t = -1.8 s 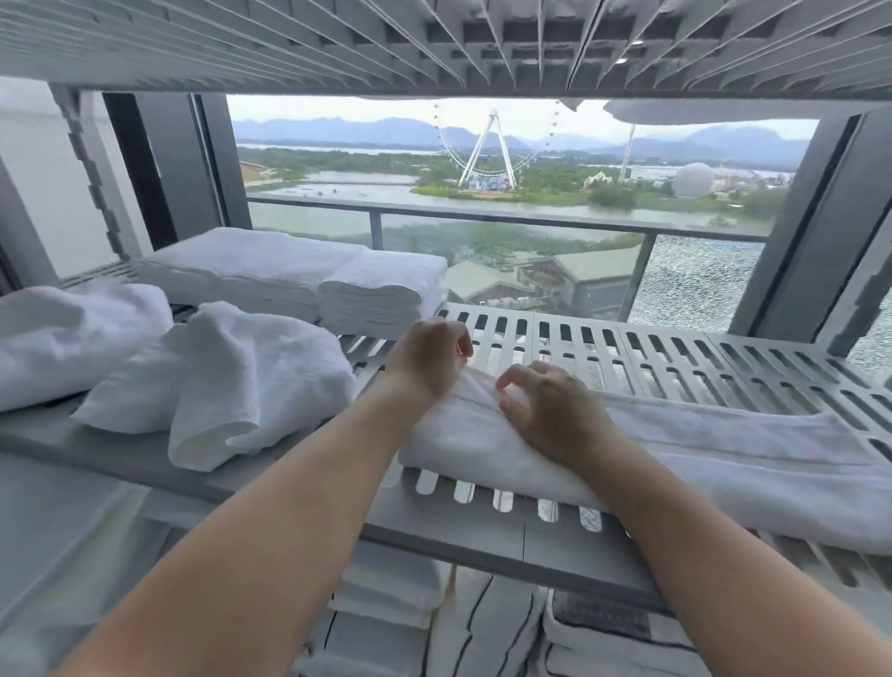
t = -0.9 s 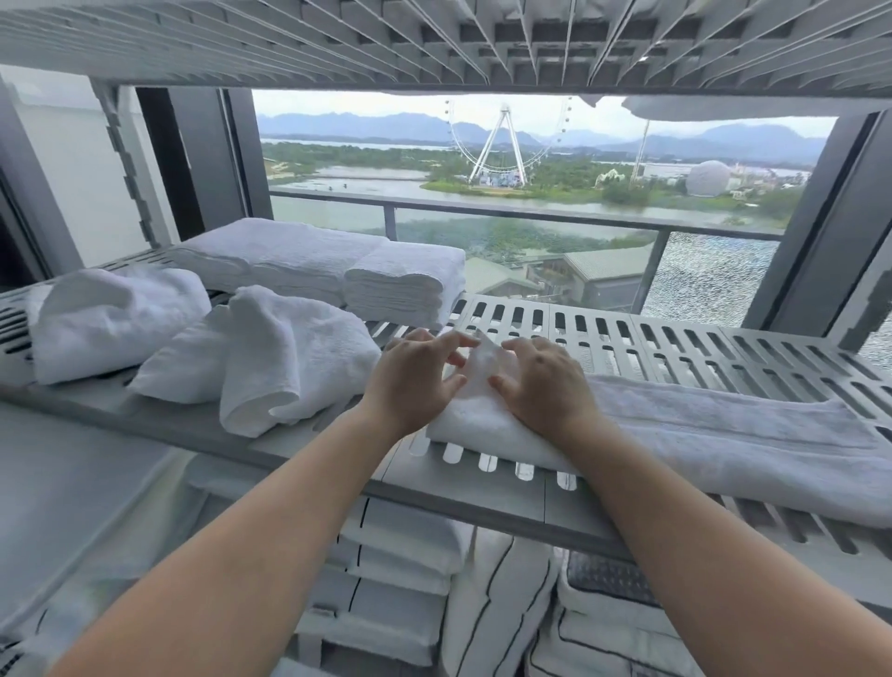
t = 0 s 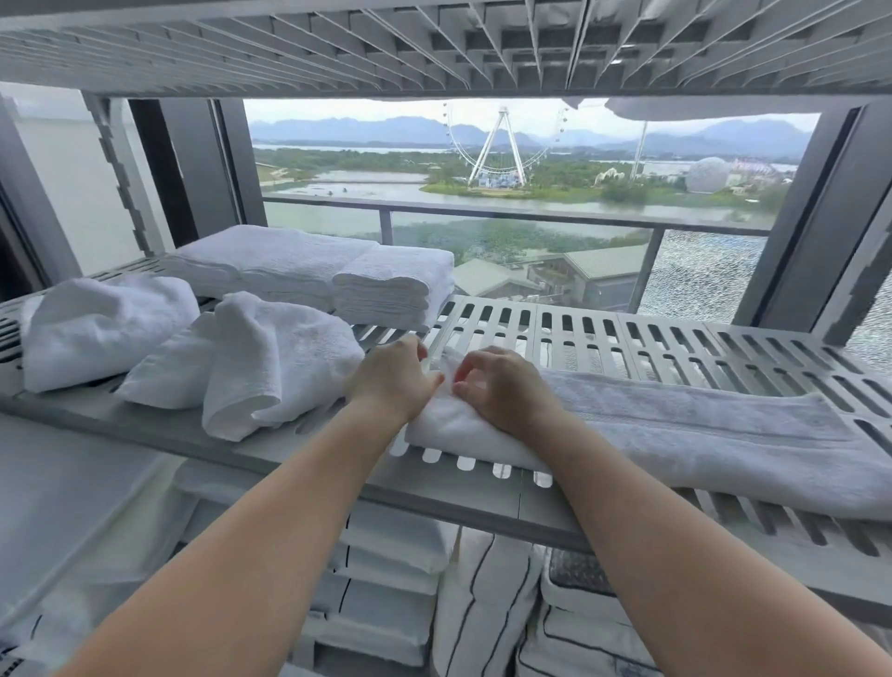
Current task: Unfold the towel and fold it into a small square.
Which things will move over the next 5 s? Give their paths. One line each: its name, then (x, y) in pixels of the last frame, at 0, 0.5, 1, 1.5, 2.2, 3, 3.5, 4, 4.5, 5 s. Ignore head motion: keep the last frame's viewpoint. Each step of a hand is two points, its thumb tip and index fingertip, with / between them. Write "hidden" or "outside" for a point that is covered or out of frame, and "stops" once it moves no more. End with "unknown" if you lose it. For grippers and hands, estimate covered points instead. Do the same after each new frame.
white hand towel: (648, 433) (620, 434) (582, 428) (599, 429) (663, 433) (477, 407) (523, 391) (535, 384) (524, 394) (516, 385)
left hand: (439, 369)/(423, 353) (517, 352)/(543, 352) (754, 434)/(711, 405) (752, 430)/(712, 391) (646, 413)/(611, 373) (414, 313)/(450, 335) (419, 293)/(462, 313) (450, 355)/(459, 358) (453, 378)/(450, 371) (481, 393)/(474, 351)
right hand: (455, 387)/(457, 383) (612, 361)/(599, 361) (812, 425)/(872, 453) (821, 407)/(836, 439) (715, 302)/(754, 265) (471, 352)/(474, 357) (430, 386)/(434, 367) (483, 403)/(484, 409) (554, 383)/(591, 384) (534, 393)/(564, 341)

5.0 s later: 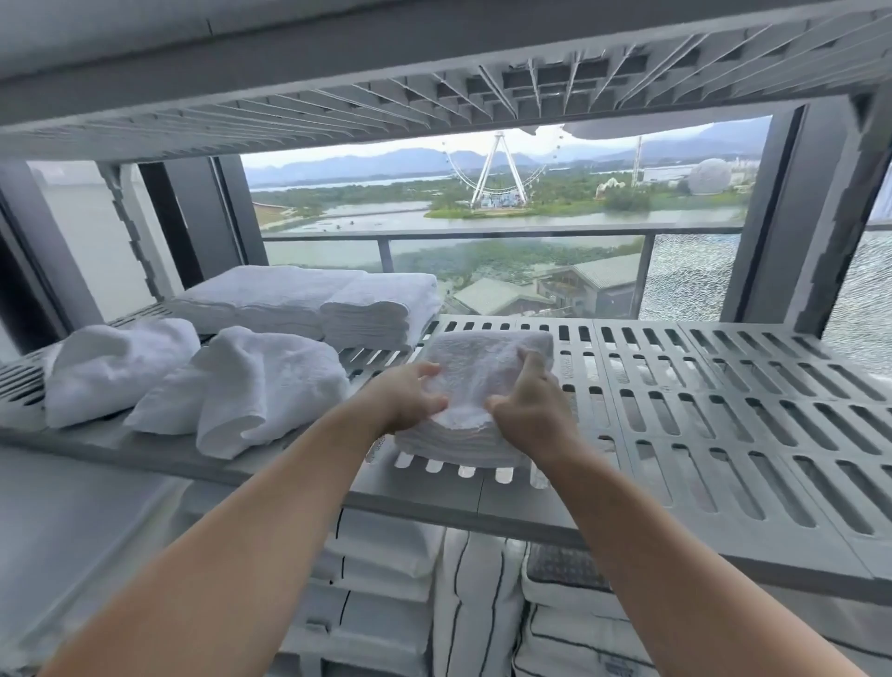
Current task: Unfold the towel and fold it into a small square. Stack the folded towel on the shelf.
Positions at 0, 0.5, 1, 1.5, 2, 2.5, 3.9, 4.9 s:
white hand towel: (477, 391) (424, 299) (361, 234) (368, 262) (372, 264) (367, 266) (374, 270) (374, 270)
white hand towel: (248, 388) (248, 388) (248, 388) (248, 388) (248, 388) (248, 388) (252, 398) (465, 438)
left hand: (446, 401)/(441, 363) (398, 310)/(394, 271) (343, 238)/(343, 209) (345, 268)/(349, 255) (352, 272)/(346, 276) (348, 275)/(360, 273) (320, 302)/(331, 299) (434, 396)/(452, 364)
right hand: (494, 397)/(521, 348) (448, 314)/(478, 264) (377, 239)/(399, 204) (386, 269)/(407, 248) (392, 275)/(413, 265) (388, 276)/(398, 268) (311, 358)/(329, 369) (590, 402)/(578, 420)

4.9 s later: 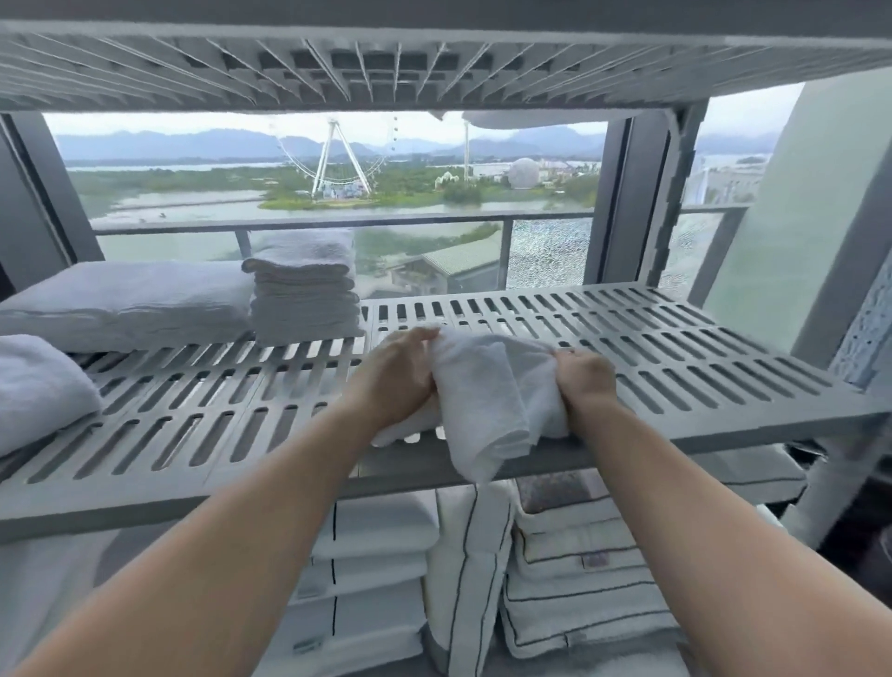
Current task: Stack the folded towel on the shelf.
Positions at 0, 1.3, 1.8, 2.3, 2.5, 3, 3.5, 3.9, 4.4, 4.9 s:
white hand towel: (491, 395) (500, 365) (512, 391) (495, 391) (509, 356) (511, 352) (509, 354) (519, 365) stops
left hand: (431, 368)/(437, 337) (493, 290)/(486, 295) (551, 363)/(503, 346) (446, 355)/(455, 346) (456, 285)/(469, 271) (454, 348)/(468, 324) (514, 382)/(471, 377) (488, 377)/(476, 392) (476, 384)/(452, 371) (516, 404)/(506, 380)
right hand: (558, 352)/(549, 370) (582, 306)/(582, 311) (583, 300)/(590, 319) (575, 288)/(580, 269) (544, 305)/(535, 301) (527, 343)/(523, 346) (535, 336)/(535, 338) (549, 373)/(541, 347) (575, 374)/(582, 379) (595, 405)/(580, 392)

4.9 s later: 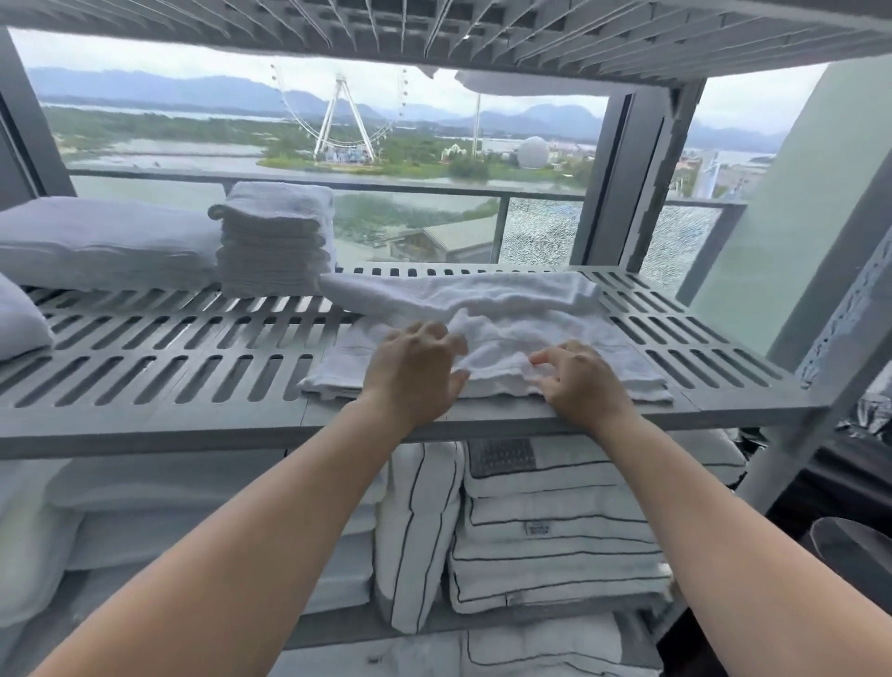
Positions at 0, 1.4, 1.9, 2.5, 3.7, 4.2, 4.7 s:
white hand towel: (481, 335) (493, 339) (507, 345) (507, 343) (462, 350) (449, 355) (453, 348)
left hand: (467, 369)/(461, 346) (657, 373)/(653, 371) (666, 392)/(660, 394) (634, 377)/(626, 380) (388, 233)/(388, 225) (368, 256)/(374, 252) (361, 315)/(345, 318)
right hand: (546, 377)/(535, 365) (668, 391)/(649, 350) (672, 393)/(653, 343) (672, 385)/(631, 367) (541, 263)/(536, 268) (505, 277)/(504, 275) (410, 283)/(412, 278)

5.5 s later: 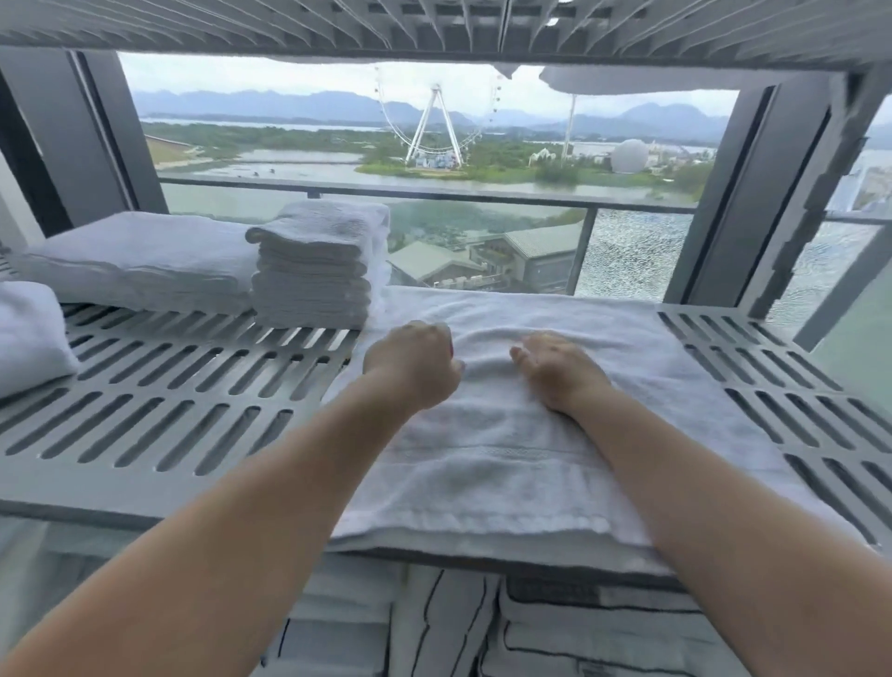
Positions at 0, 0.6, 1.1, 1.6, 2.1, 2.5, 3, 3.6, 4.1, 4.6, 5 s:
white hand towel: (509, 419) (541, 428) (514, 422) (510, 398) (508, 376) (503, 384) (513, 417) (535, 440) (542, 447) stops
left hand: (458, 356)/(443, 348) (522, 408)/(515, 387) (498, 327)/(499, 326) (475, 303)/(460, 296) (450, 290)/(464, 286) (445, 288)/(454, 288) (455, 278)/(454, 284) (430, 384)/(441, 384) (422, 392)/(437, 384) (429, 392)/(449, 387) (453, 413)/(470, 398)
right hand: (515, 349)/(524, 338) (565, 392)/(579, 409) (548, 334)/(542, 349) (554, 291)/(545, 296) (570, 303)/(547, 288) (566, 302)/(559, 303) (604, 309)/(588, 307) (635, 393)/(614, 384) (669, 396)/(651, 398) (681, 395)/(666, 400) (657, 409)/(654, 413)

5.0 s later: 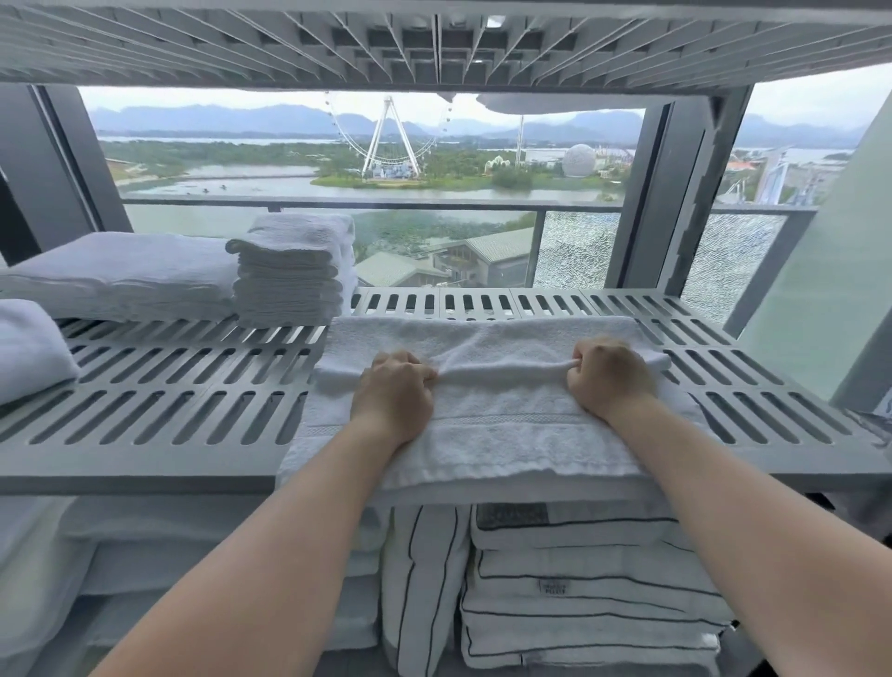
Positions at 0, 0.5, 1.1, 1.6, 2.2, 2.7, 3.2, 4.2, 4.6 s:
white hand towel: (495, 401) (495, 404) (503, 406) (522, 393) (499, 353) (485, 360) stops
left hand: (420, 381)/(434, 370) (444, 405)/(449, 383) (473, 505)/(473, 421) (408, 470)/(433, 458) (397, 311)/(394, 319) (406, 315)/(409, 322) (402, 319)/(417, 314) (494, 338)/(478, 325) (502, 339)/(487, 323)
right hand: (582, 365)/(580, 370) (567, 407)/(566, 413) (581, 494)/(573, 437) (673, 449)/(653, 423) (614, 321)/(599, 307) (566, 315)/(559, 324) (567, 322)/(557, 320) (500, 333)/(496, 323) (587, 328)/(599, 332)

